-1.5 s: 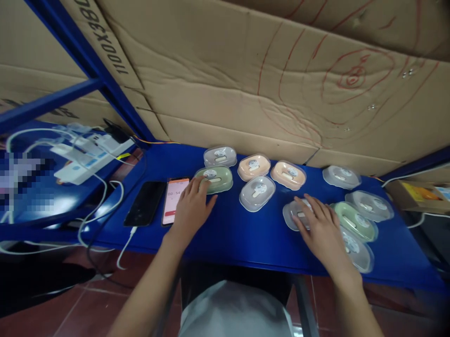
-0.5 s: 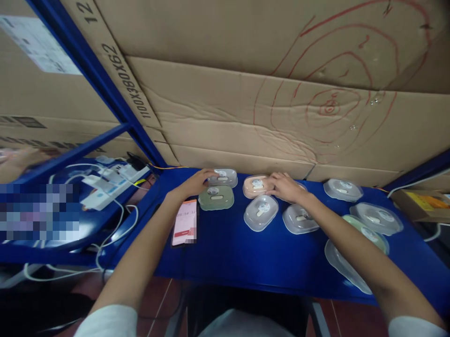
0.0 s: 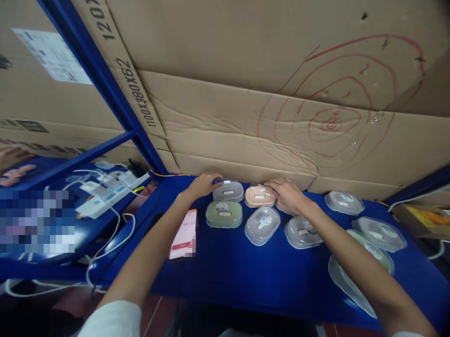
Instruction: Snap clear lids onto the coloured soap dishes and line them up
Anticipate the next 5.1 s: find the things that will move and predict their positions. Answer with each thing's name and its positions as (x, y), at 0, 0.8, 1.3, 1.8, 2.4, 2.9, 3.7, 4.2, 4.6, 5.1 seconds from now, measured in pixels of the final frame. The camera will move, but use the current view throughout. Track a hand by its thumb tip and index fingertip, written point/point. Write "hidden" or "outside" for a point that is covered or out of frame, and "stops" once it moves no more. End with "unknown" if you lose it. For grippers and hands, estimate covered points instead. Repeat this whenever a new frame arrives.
grey slotted soap dish: (262, 227) (262, 227) (262, 227) (262, 227) (266, 230) (269, 238) stops
grey slotted soap dish: (304, 233) (304, 233) (304, 233) (304, 233) (304, 233) (304, 233) (304, 233) (304, 233) (304, 233) (287, 214)
green slotted soap dish: (224, 214) (224, 214) (224, 214) (224, 214) (231, 223) (235, 218) (227, 215) stops
clear plastic lid: (227, 187) (218, 187) (212, 186) stops
clear plastic lid: (224, 211) (224, 211) (224, 211) (234, 217) (232, 211) (226, 205) stops
clear plastic lid: (295, 201) (295, 201) (295, 201) (295, 201) (295, 201) (295, 201) (295, 195) (307, 198) stops
clear plastic lid: (263, 223) (263, 223) (262, 235) (265, 228) (265, 212) stops
clear plastic lid: (304, 229) (304, 229) (304, 229) (304, 229) (304, 229) (304, 229) (304, 229) (301, 226) (328, 219) (328, 219)
left hand: (222, 185)/(224, 180) (238, 200)/(237, 193) (236, 190)/(240, 187) (222, 229)/(231, 211) (226, 239)/(230, 226) (227, 223)/(231, 217) (255, 283)/(261, 274) (260, 276)/(268, 265) (260, 275)/(266, 260) (260, 276)/(266, 260)
right hand: (269, 193)/(261, 189) (258, 200)/(256, 199) (272, 237)/(250, 221) (270, 231)/(264, 228) (264, 237)/(257, 230) (292, 209)/(287, 198) (292, 201)/(286, 197) (305, 240)/(293, 216) (307, 240)/(301, 230) (296, 226)/(286, 215)

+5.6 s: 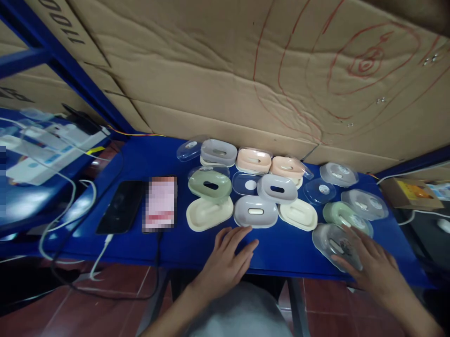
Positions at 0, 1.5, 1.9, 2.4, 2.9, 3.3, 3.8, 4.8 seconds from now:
grey slotted soap dish: (337, 247) (263, 192) (269, 179) (269, 179) (269, 179) (269, 179) hidden hidden
grey slotted soap dish: (364, 204) (364, 204) (364, 204) (364, 204) (364, 204) (364, 204) (364, 204) (357, 229)
green slotted soap dish: (348, 220) (348, 220) (348, 220) (339, 232) (279, 234) (256, 208) (247, 164) (276, 179)
cream soap dish base: hidden (254, 208) (230, 185) stops
clear plastic lid: (339, 244) (316, 205) stops
clear plastic lid: (351, 218) (351, 218) (351, 218) (346, 229) (299, 206) (303, 163) (286, 158) (286, 158)
clear plastic lid: (366, 201) (366, 201) (366, 201) (366, 201) (366, 201) (366, 201) (366, 201) (363, 227)
left hand: (247, 252)/(258, 243) (259, 215)/(229, 176) (225, 195)/(223, 179) (303, 275)/(295, 233) (290, 249)/(265, 203) (267, 217)/(235, 181) (244, 197)/(212, 164) (308, 283)/(309, 250)
right hand: (338, 253)/(343, 224) (277, 206)/(268, 195) (323, 215)/(329, 197) (345, 236)/(353, 224) (310, 222)/(302, 207) (299, 156)/(295, 147) (266, 175)/(259, 171) (352, 239)/(365, 215)

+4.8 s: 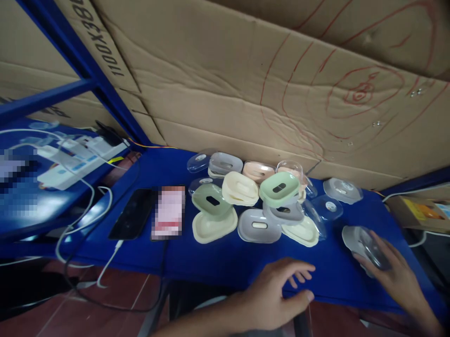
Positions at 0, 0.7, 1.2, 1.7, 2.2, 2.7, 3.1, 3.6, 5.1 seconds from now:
grey slotted soap dish: (365, 249) (244, 246) (230, 198) (243, 163) stops
grey slotted soap dish: (342, 191) (342, 191) (342, 191) (342, 191) (342, 191) (355, 205) (366, 217) (260, 244) (253, 208)
cream soap dish base: hidden hidden (212, 241) (200, 237) (271, 184) (263, 189) stops
clear plastic lid: (371, 247) (267, 169) (254, 174) hidden hidden hidden hidden hidden hidden
clear plastic lid: (344, 187) (344, 187) (344, 187) (344, 187) (344, 187) (359, 201) (373, 214) (300, 195) (282, 171)
left hand: (313, 303)/(313, 267) (246, 263)/(223, 221) (223, 239)/(198, 207) (214, 237)/(191, 207) (239, 242)/(225, 213) (243, 246)/(247, 237) (274, 269)/(275, 247) (270, 270)/(234, 221) (246, 232)/(215, 202)
right hand: (359, 260)/(372, 234) (262, 180)/(265, 156) (243, 207)/(235, 204) (226, 241)/(212, 217) (281, 190)/(270, 184) unknown

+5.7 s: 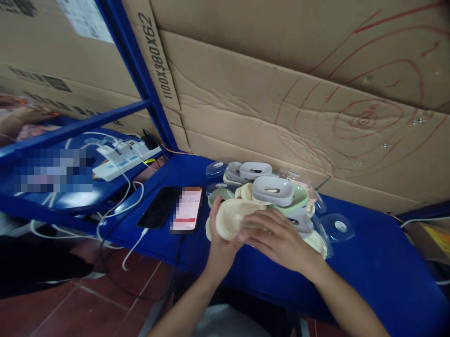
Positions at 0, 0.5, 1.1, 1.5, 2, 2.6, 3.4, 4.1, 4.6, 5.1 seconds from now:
grey slotted soap dish: (270, 233) (270, 233) (266, 248) (259, 242) (359, 265) (357, 258) stops
grey slotted soap dish: (298, 222) (298, 222) (298, 222) (298, 222) (298, 222) (284, 228) (266, 253) stops
cream soap dish base: hidden hidden hidden (255, 268) (265, 261) (265, 260) hidden hidden hidden hidden
cream soap dish base: (239, 220) (280, 171) stops
clear plastic lid: (324, 236) (324, 236) (324, 236) (324, 236) (324, 236) (324, 236) (324, 236) (323, 223) (294, 265) (260, 242)
left hand: (243, 231)/(218, 198) (243, 231)/(248, 213) (256, 268)/(267, 264) (248, 275)/(255, 260) (247, 273)/(259, 266) (252, 276)/(254, 267) (251, 273)/(260, 262) (252, 273)/(260, 258) (251, 271)/(255, 251) (250, 268)/(254, 238)
right hand: (252, 241)/(244, 230) (300, 186)/(294, 175) (287, 289)/(285, 267) (266, 266)/(260, 249) (355, 275)/(361, 267) (288, 249)/(285, 239) (273, 282)/(263, 269) (318, 226)/(331, 217) (304, 292)/(301, 269) (280, 278)/(267, 257)

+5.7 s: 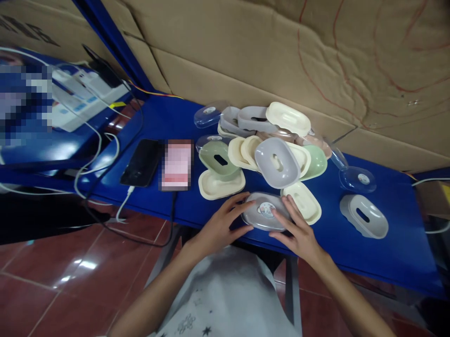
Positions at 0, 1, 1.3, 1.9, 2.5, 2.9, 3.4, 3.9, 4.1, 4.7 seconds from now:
grey slotted soap dish: (365, 216) (365, 216) (365, 216) (271, 218) (266, 219) (266, 219) (266, 219) (264, 222) (268, 226) (333, 205)
grey slotted soap dish: (266, 213) (407, 234) (409, 234) (402, 233) stops
cream soap dish base: (221, 183) (221, 183) (221, 183) (221, 183) (221, 183) (221, 183) (221, 183) (221, 183) (221, 183) (249, 212)
cream soap dish base: (302, 202) (303, 204) (293, 216) hidden hidden hidden hidden hidden hidden hidden
clear plastic lid: (359, 179) (359, 179) (359, 179) (359, 179) (359, 179) (331, 214) (265, 217) (266, 219) (269, 223) (335, 202)
clear plastic lid: (266, 210) (411, 231) (414, 232) (406, 230) stops
left hand: (250, 227)/(256, 203) (279, 228)/(295, 218) (283, 227)/(292, 226) (249, 233)/(260, 225) (250, 234)/(258, 225) (249, 231)/(260, 224) (254, 235)/(258, 201) (255, 236)/(259, 200) (251, 234)/(256, 208) (238, 231)/(251, 225)
right hand: (272, 232)/(272, 213) (395, 239)/(429, 237) (370, 236)/(397, 225) (268, 243)/(259, 232) (339, 198)/(347, 181) (323, 221)/(338, 202) (258, 236)/(258, 211) (259, 234)/(260, 213) (267, 239)/(266, 217) (270, 218)/(265, 203)

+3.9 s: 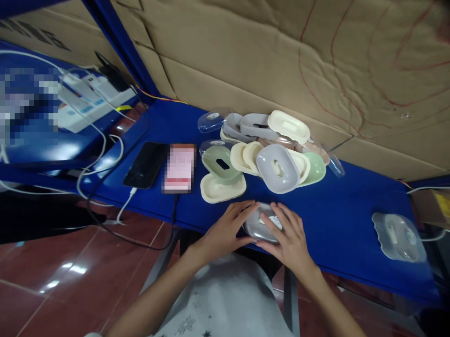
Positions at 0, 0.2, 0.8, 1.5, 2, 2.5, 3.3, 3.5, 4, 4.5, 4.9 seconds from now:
grey slotted soap dish: (265, 225) (268, 229) (332, 210) stops
grey slotted soap dish: (278, 168) (278, 168) (278, 168) (279, 167) (267, 210) (252, 210) (245, 215) stops
cream soap dish base: (223, 187) (223, 187) (249, 215) (256, 214) (250, 219) hidden hidden hidden hidden hidden hidden
cream soap dish base: (300, 168) (300, 168) (300, 168) (300, 168) (300, 168) (300, 168) (281, 171) (280, 196) (287, 208) (283, 211) (283, 211)
clear plastic lid: (213, 148) (213, 148) (213, 148) (213, 148) (213, 148) (213, 148) (213, 148) (213, 148) (213, 148) (211, 144) (192, 144)
clear plastic lid: (266, 222) (270, 226) (335, 207) stops
left hand: (256, 239)/(260, 203) (251, 236)/(257, 211) (238, 233)/(252, 228) (240, 228)/(247, 225) (240, 228)/(246, 213) (237, 225)/(246, 216) (235, 229)/(240, 222) (235, 229)/(240, 221) stops
right hand: (259, 238)/(261, 216) (267, 242)/(267, 220) (271, 221)/(266, 206) (281, 192)/(280, 178) (278, 240)/(274, 227) (265, 235)/(257, 222) (280, 191)/(279, 184) (281, 217)/(279, 211) (282, 217)/(278, 208) (211, 160)/(204, 137) (207, 144)/(201, 126)

